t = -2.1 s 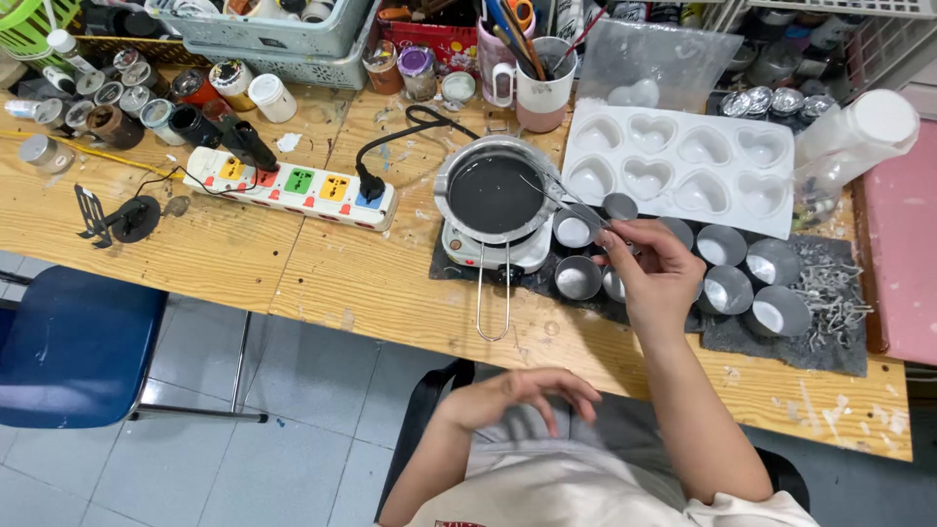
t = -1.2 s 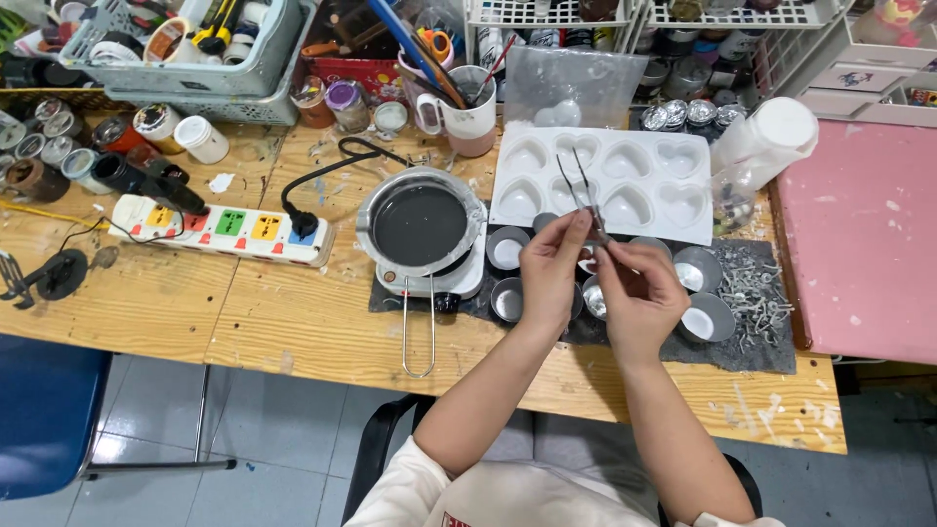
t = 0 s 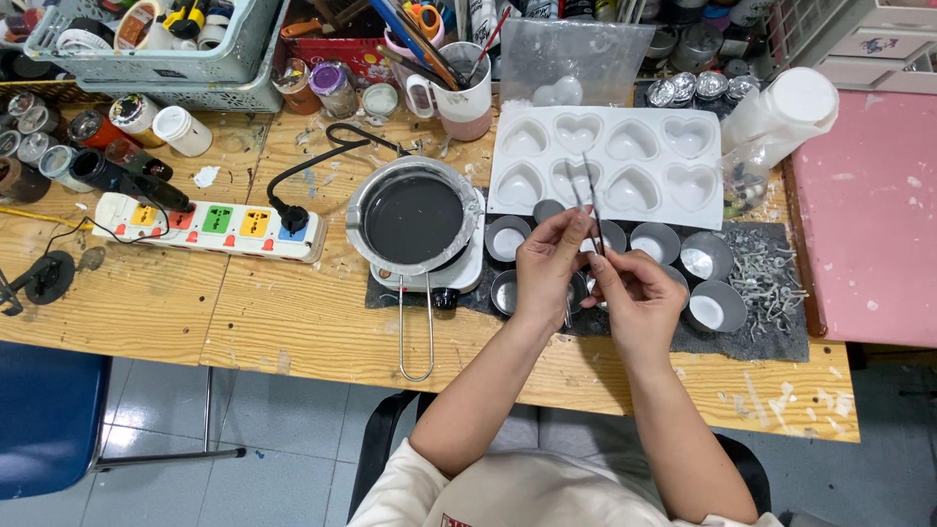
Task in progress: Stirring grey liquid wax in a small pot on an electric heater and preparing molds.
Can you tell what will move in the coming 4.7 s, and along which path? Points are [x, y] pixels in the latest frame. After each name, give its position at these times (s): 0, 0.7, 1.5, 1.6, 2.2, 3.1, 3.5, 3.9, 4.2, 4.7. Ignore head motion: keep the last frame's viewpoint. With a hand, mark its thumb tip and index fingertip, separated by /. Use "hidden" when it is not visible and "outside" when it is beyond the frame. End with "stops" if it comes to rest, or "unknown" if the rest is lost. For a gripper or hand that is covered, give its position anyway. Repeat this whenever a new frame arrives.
metal tweezers: [590, 206] [577, 185] [616, 198] [618, 211] [598, 222] [589, 205] [580, 205] [584, 214] [599, 216] [591, 209]
metal spoon: hidden hidden [614, 239] [621, 239] [638, 229] [657, 240] [651, 246] [631, 239] [634, 235] [662, 226]
left hand: [577, 222]/[588, 213] [572, 223]/[587, 214] [572, 230]/[585, 236] [577, 236]/[589, 243] [578, 235]/[592, 245] [576, 237]/[583, 250] [571, 240]/[573, 250] [574, 245]/[570, 252] [591, 247]/[581, 259] [578, 246]/[580, 260]
right hand: [599, 262]/[600, 254] [566, 287]/[582, 277] [657, 278]/[647, 253] [669, 273]/[652, 245] [687, 258]/[670, 234] [677, 265]/[673, 247] [668, 270]/[651, 263] [649, 266]/[649, 249] [655, 261]/[658, 242] [679, 255]/[677, 236]

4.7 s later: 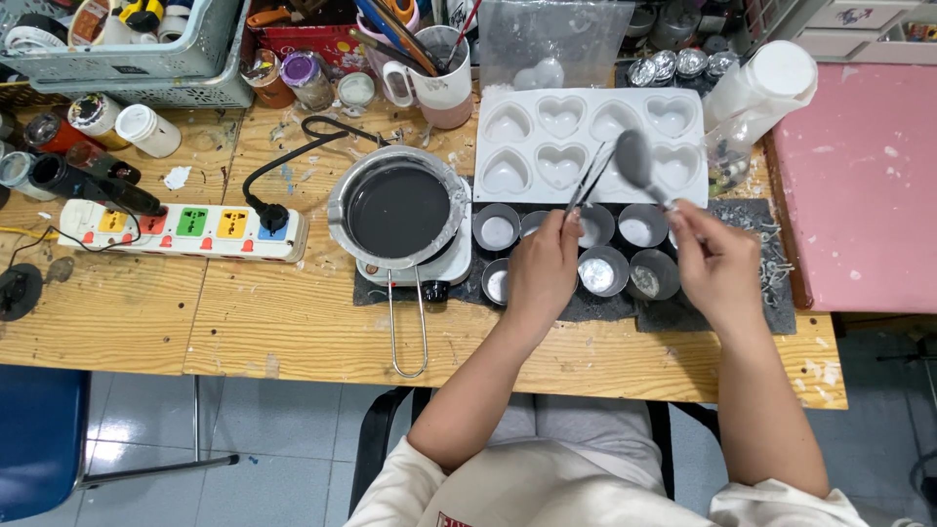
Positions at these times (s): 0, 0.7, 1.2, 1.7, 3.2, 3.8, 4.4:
metal tweezers: [587, 181] [590, 213] [590, 201] [591, 195] [581, 170] [574, 176] [602, 215]
metal spoon: [659, 195] [639, 221] [640, 220] [656, 215] [683, 203] [669, 210] [759, 200]
left hand: [576, 220]/[578, 234] [577, 213]/[561, 251] [570, 210]/[557, 248] [569, 209]/[557, 249] [557, 198]/[563, 238] [566, 205]/[561, 201] [592, 226]/[584, 208]
right hand: [676, 223]/[674, 205] [681, 240]/[670, 224] [687, 241]/[672, 221] [675, 234]/[658, 234] [715, 211]/[714, 208] [707, 218]/[706, 210] [847, 194]/[816, 201]

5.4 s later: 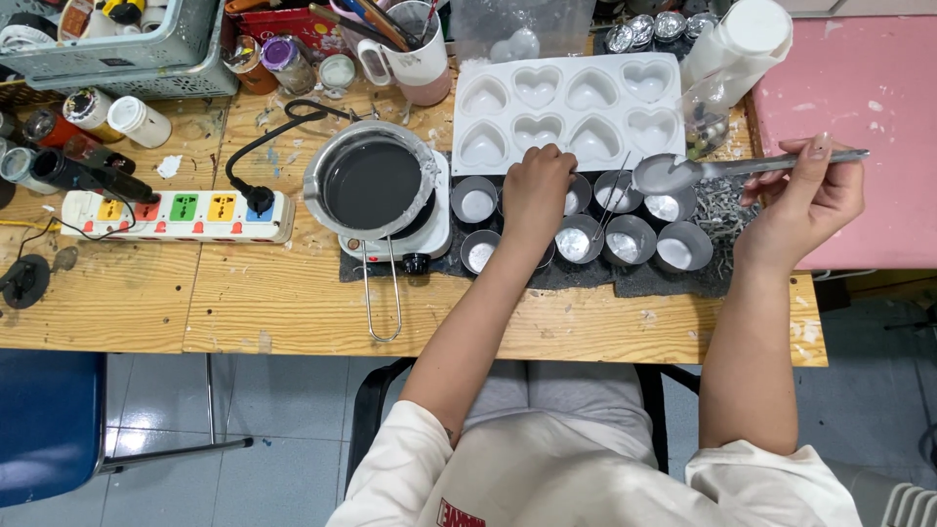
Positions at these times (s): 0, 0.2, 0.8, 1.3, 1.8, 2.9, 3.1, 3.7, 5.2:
metal spoon: [739, 165] [736, 167] [735, 168] [612, 183] [610, 183] [416, 197] [446, 177] [449, 174] [436, 170]
left hand: [571, 178]/[568, 171] [584, 164]/[567, 171] [569, 186]/[568, 178] [541, 198]/[543, 180] [548, 209]/[549, 182] [404, 293]/[375, 273] [406, 279]/[445, 280] [445, 300]/[440, 297] [339, 220]/[356, 237]
right hand: [824, 141]/[788, 161] [819, 146]/[786, 160] [814, 146]/[784, 160] [627, 164]/[630, 172] [642, 158]/[633, 177] [433, 198]/[434, 195] [455, 153]/[457, 164] [453, 150]/[456, 160] [444, 147]/[451, 150]

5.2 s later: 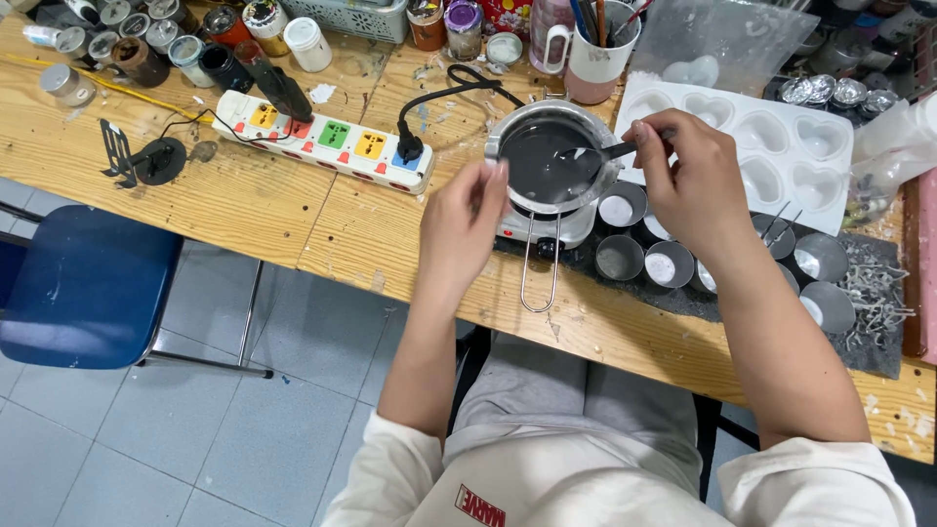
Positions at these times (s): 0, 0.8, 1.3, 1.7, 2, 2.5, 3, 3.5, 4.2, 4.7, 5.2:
metal spoon: [615, 149] [604, 136] [605, 141] [624, 152] [600, 137] [578, 134] [622, 166] [600, 167] [611, 175] [606, 168] [621, 142]
small steel pot with wire handle: [552, 157] [551, 157] [555, 159] [559, 160] [558, 160] [556, 161] [559, 163] [563, 165] [568, 167] stops
left hand: [507, 170]/[509, 192] [551, 254]/[565, 269] [552, 259]/[562, 277] [558, 263]/[565, 279] [559, 263]/[566, 280] [559, 265]/[566, 280] [562, 265]/[568, 282] [563, 267]/[569, 285] [560, 267]/[569, 286] stops
right hand: [638, 129]/[636, 134] [624, 113]/[620, 128] [618, 119]/[624, 135] [644, 112]/[637, 137] [611, 115]/[605, 129] [595, 136]/[601, 144] [648, 140]/[639, 160] [650, 142]/[630, 159] [633, 158]/[619, 173] [662, 145]/[637, 163] [650, 150]/[647, 152]

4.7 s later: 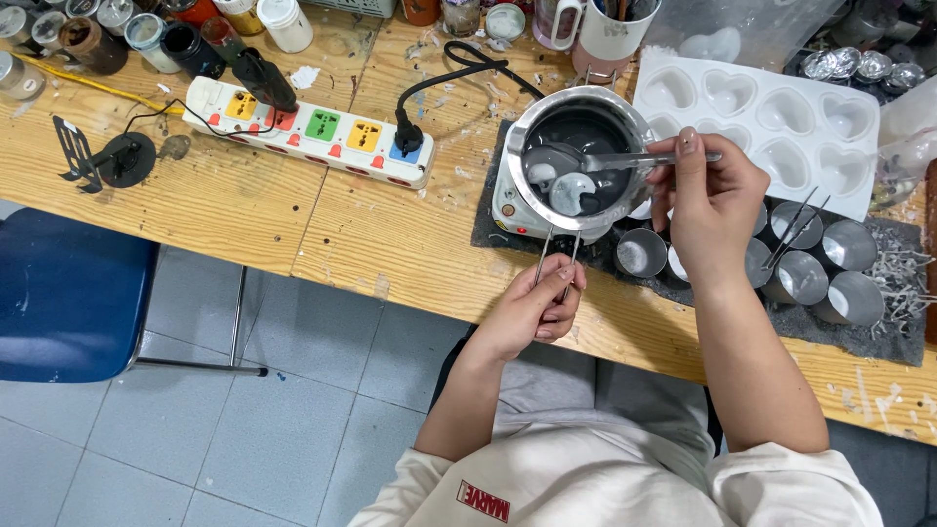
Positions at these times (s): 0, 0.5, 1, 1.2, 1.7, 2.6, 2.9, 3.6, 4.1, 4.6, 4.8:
metal spoon: [622, 160] [643, 133] [638, 177] [625, 169] [646, 160] [651, 157] [643, 183] [629, 194] [640, 200] stops
right hand: [686, 134]/[656, 153] [678, 142]/[672, 143] [672, 156]/[648, 171] [689, 147]/[664, 162] [673, 155]/[660, 165] [713, 146]/[696, 157] [672, 194]/[672, 198] [688, 176]/[666, 190] [718, 186]/[693, 201] [719, 198]/[699, 211] [714, 195]/[697, 209]

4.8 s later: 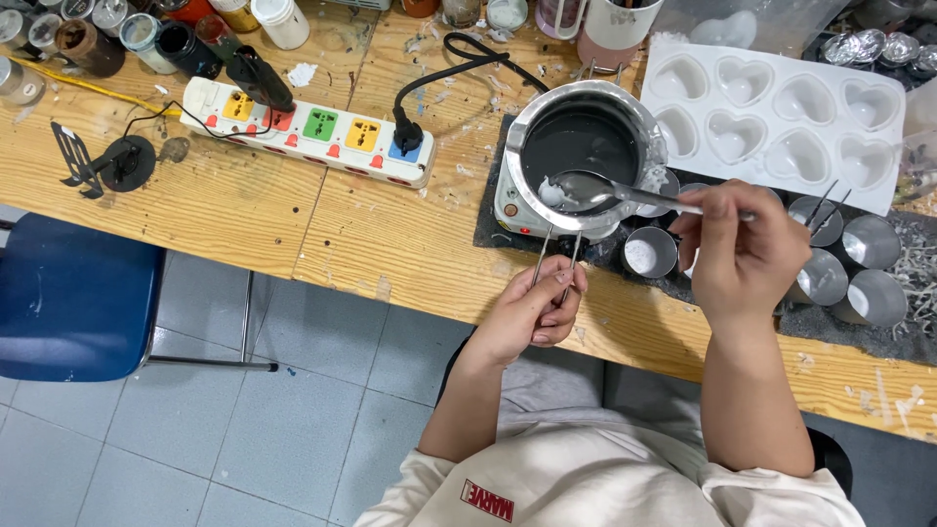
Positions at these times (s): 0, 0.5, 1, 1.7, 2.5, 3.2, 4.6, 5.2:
metal spoon: [649, 198] [648, 190] [647, 196] [638, 181] [638, 153] [642, 164] [637, 180] [634, 166]
right hand: [721, 190]/[703, 204] [734, 166]/[712, 185] [684, 175]/[669, 195] [715, 172]/[694, 182] [714, 124]/[689, 143] [715, 141]/[696, 152] [674, 162]/[655, 173] [709, 144]/[682, 159]

